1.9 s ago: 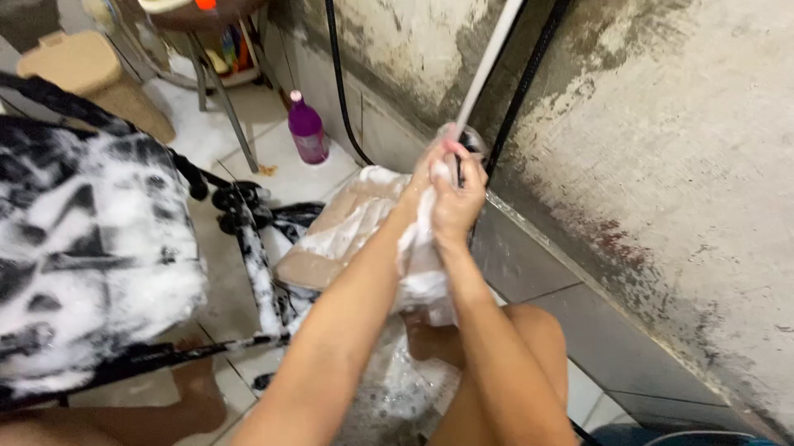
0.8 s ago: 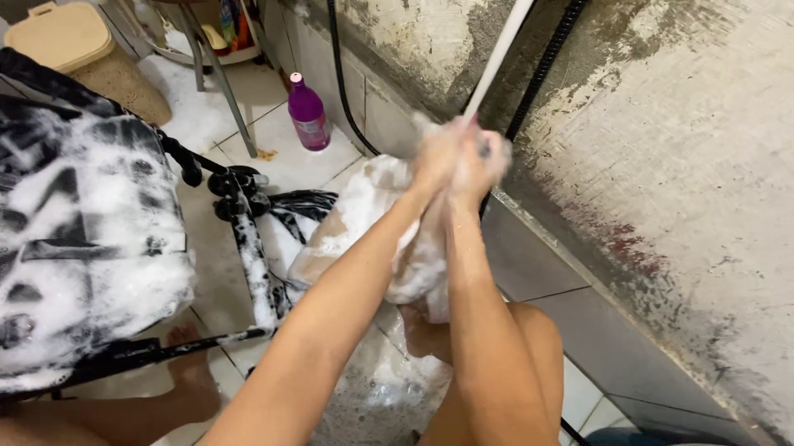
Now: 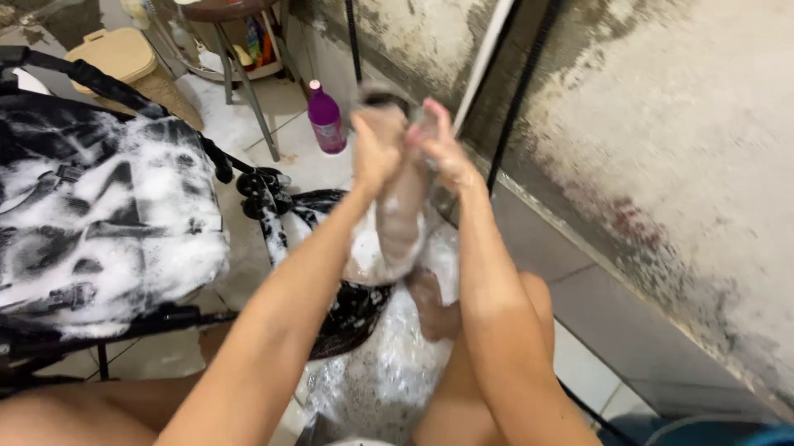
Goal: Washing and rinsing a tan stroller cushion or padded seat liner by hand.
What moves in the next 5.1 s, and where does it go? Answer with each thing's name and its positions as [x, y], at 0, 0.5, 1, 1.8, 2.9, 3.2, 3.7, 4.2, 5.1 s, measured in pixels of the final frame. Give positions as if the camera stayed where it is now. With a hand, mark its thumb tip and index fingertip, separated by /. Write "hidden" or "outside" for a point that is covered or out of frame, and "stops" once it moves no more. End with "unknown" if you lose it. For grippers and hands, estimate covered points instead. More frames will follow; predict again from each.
tan padded stroller seat liner: [395, 198] [381, 155] [401, 195] [426, 215] [363, 209] [361, 208] [359, 204] [396, 204] [401, 200]
black soapy stroller: [127, 223] [127, 223] [113, 220] [115, 221] [164, 211] stops
left hand: [408, 133]/[359, 110] [358, 159]/[330, 97] [138, 345]/[192, 304] [131, 336]/[194, 290] [418, 165]/[430, 180] [410, 162]/[415, 169] [432, 156]/[432, 160] [449, 197]/[446, 192] [472, 148]/[466, 143]
right hand: [414, 136]/[423, 111] [417, 154]/[422, 146] [447, 156]/[442, 169] [455, 217]/[453, 197] [413, 147]/[419, 165] [383, 164]/[388, 172] [431, 165]/[430, 180] [484, 166]/[480, 162] outside

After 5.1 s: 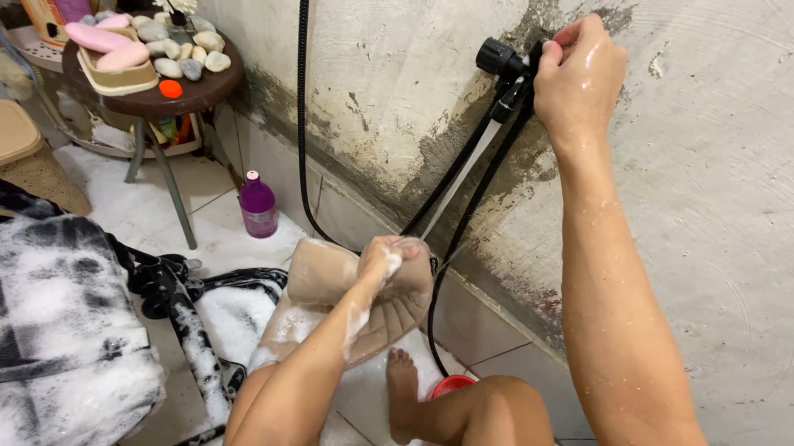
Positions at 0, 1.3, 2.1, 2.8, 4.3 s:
tan padded stroller seat liner: [354, 297] [336, 266] [380, 268] [372, 259] [357, 275]
black faucet knob: [548, 55] [564, 104] hidden hidden hidden
left hand: [417, 249]/[411, 243] [374, 227]/[387, 236] [394, 234]/[387, 233] [372, 194]/[375, 204] [396, 223]/[412, 228]
right hand: [553, 44]/[561, 43] [384, 224]/[385, 236] [442, 203]/[427, 223] [427, 241]/[419, 238] [410, 212]/[410, 219]

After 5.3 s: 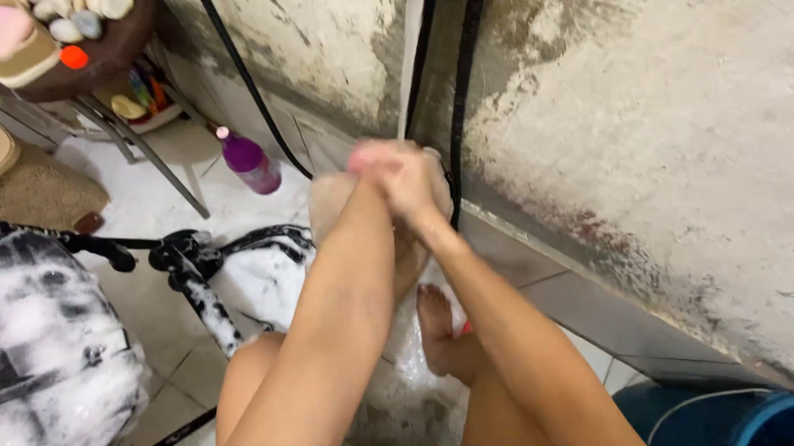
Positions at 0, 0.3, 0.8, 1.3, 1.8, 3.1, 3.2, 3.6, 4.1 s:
tan padded stroller seat liner: [403, 229] [396, 202] [389, 236] [359, 248] [368, 240] [320, 222] [320, 224] [343, 231] [337, 255]
left hand: [437, 155]/[446, 168] [431, 150]/[434, 162] [423, 177]/[417, 185] [369, 171]/[352, 146] [315, 190]/[335, 206] [250, 205]/[225, 176] [263, 209]/[238, 178] [299, 161]/[307, 150] [400, 180]/[396, 140]
right hand: [374, 151]/[361, 155] [384, 147]/[363, 161] [389, 152]/[393, 159] [383, 186]/[385, 170] [423, 136]/[390, 131] [412, 200]/[405, 190] [405, 210]/[399, 189] [398, 207]/[394, 180] [414, 170]/[441, 149]

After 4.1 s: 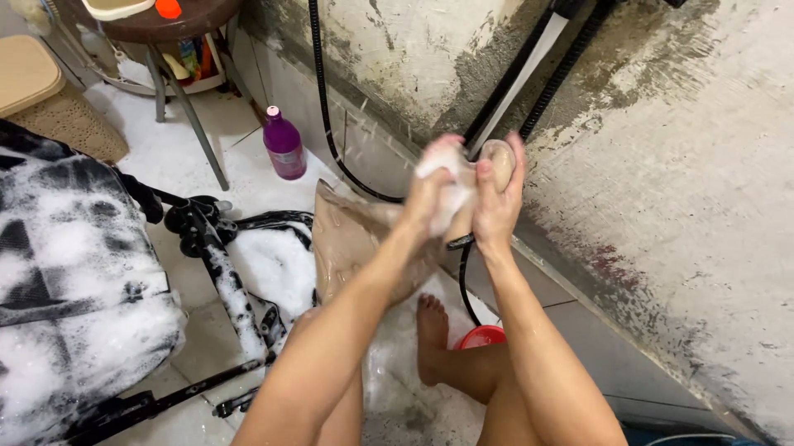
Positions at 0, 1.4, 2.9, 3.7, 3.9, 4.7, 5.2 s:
tan padded stroller seat liner: [385, 229] [374, 239] [370, 202] [355, 188] [358, 190] [390, 230] [417, 211]
left hand: [456, 171]/[456, 137] [456, 131]/[455, 152] [333, 170]/[331, 154] [303, 157]/[301, 136] [309, 160]/[304, 142] [413, 221]/[420, 188] [418, 198]/[385, 133]
right hand: [477, 163]/[498, 151] [427, 160]/[446, 170] [454, 196]/[448, 173] [428, 196]/[424, 151] [441, 188]/[440, 149] [425, 208]/[440, 134] [487, 165]/[483, 144]

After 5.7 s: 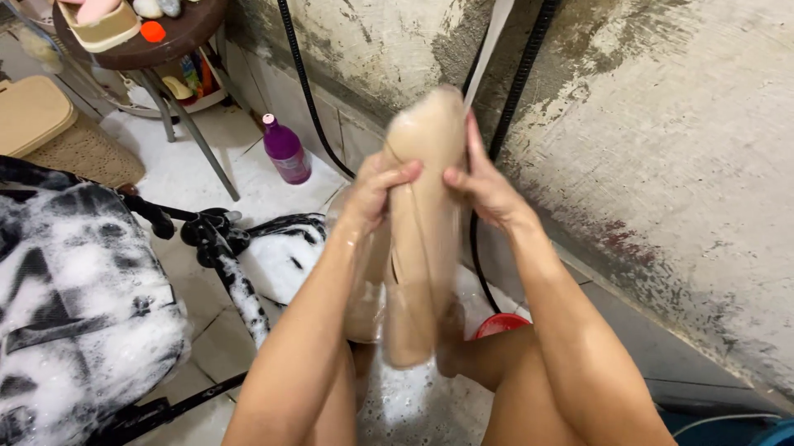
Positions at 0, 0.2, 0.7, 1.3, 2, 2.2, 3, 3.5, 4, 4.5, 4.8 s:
tan padded stroller seat liner: [416, 229] [405, 225] [411, 244] [414, 252] [386, 205] [389, 210] [438, 225] [424, 232] [405, 188] [408, 207] [419, 204]
left hand: [416, 165]/[422, 144] [399, 145]/[383, 135] [431, 140]/[449, 135] [451, 146]/[457, 158] [363, 101]/[334, 84] [353, 127]/[321, 107] [427, 129]/[453, 137] [440, 144]/[427, 151] [367, 181]/[382, 177] [362, 157]/[384, 154] [348, 158]/[364, 157]
right hand: [445, 167]/[469, 111] [419, 172]/[414, 156] [418, 159]/[435, 115] [449, 132]/[439, 146] [399, 214]/[410, 146] [414, 192]/[413, 155] [398, 168]/[428, 158] [461, 129]/[449, 128] [422, 146]/[428, 101] [449, 189]/[487, 147] [490, 183]/[490, 137]

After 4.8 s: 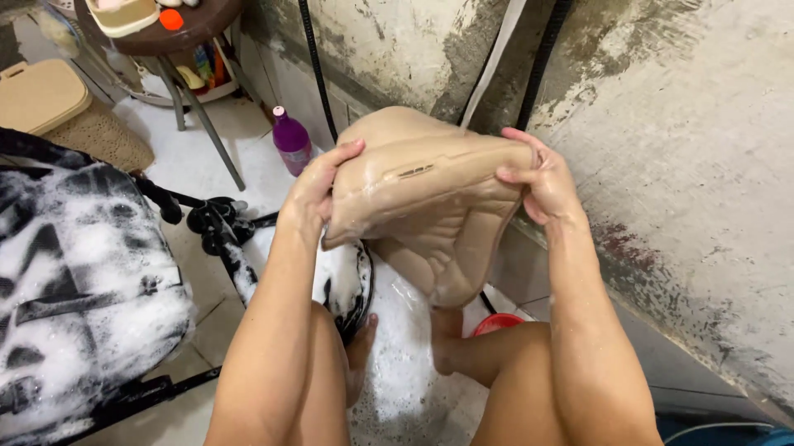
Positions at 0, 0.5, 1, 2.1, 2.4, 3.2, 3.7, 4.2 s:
tan padded stroller seat liner: [428, 192] [416, 173] [416, 182] [427, 176] [438, 178] [443, 178] [436, 174] [424, 169]
left hand: [361, 142]/[376, 143] [348, 158]/[334, 102] [371, 155]/[390, 117] [411, 144]/[421, 150] [428, 168]/[430, 176] [442, 139]/[414, 139] [408, 134]/[398, 122] [403, 132]/[428, 140]
right hand: [498, 174]/[500, 130] [500, 173]/[497, 137] [440, 178]/[437, 159] [440, 157]/[437, 164] [446, 134]/[444, 171] [448, 122]/[454, 149] [465, 127]/[456, 142] [412, 129]/[420, 155]

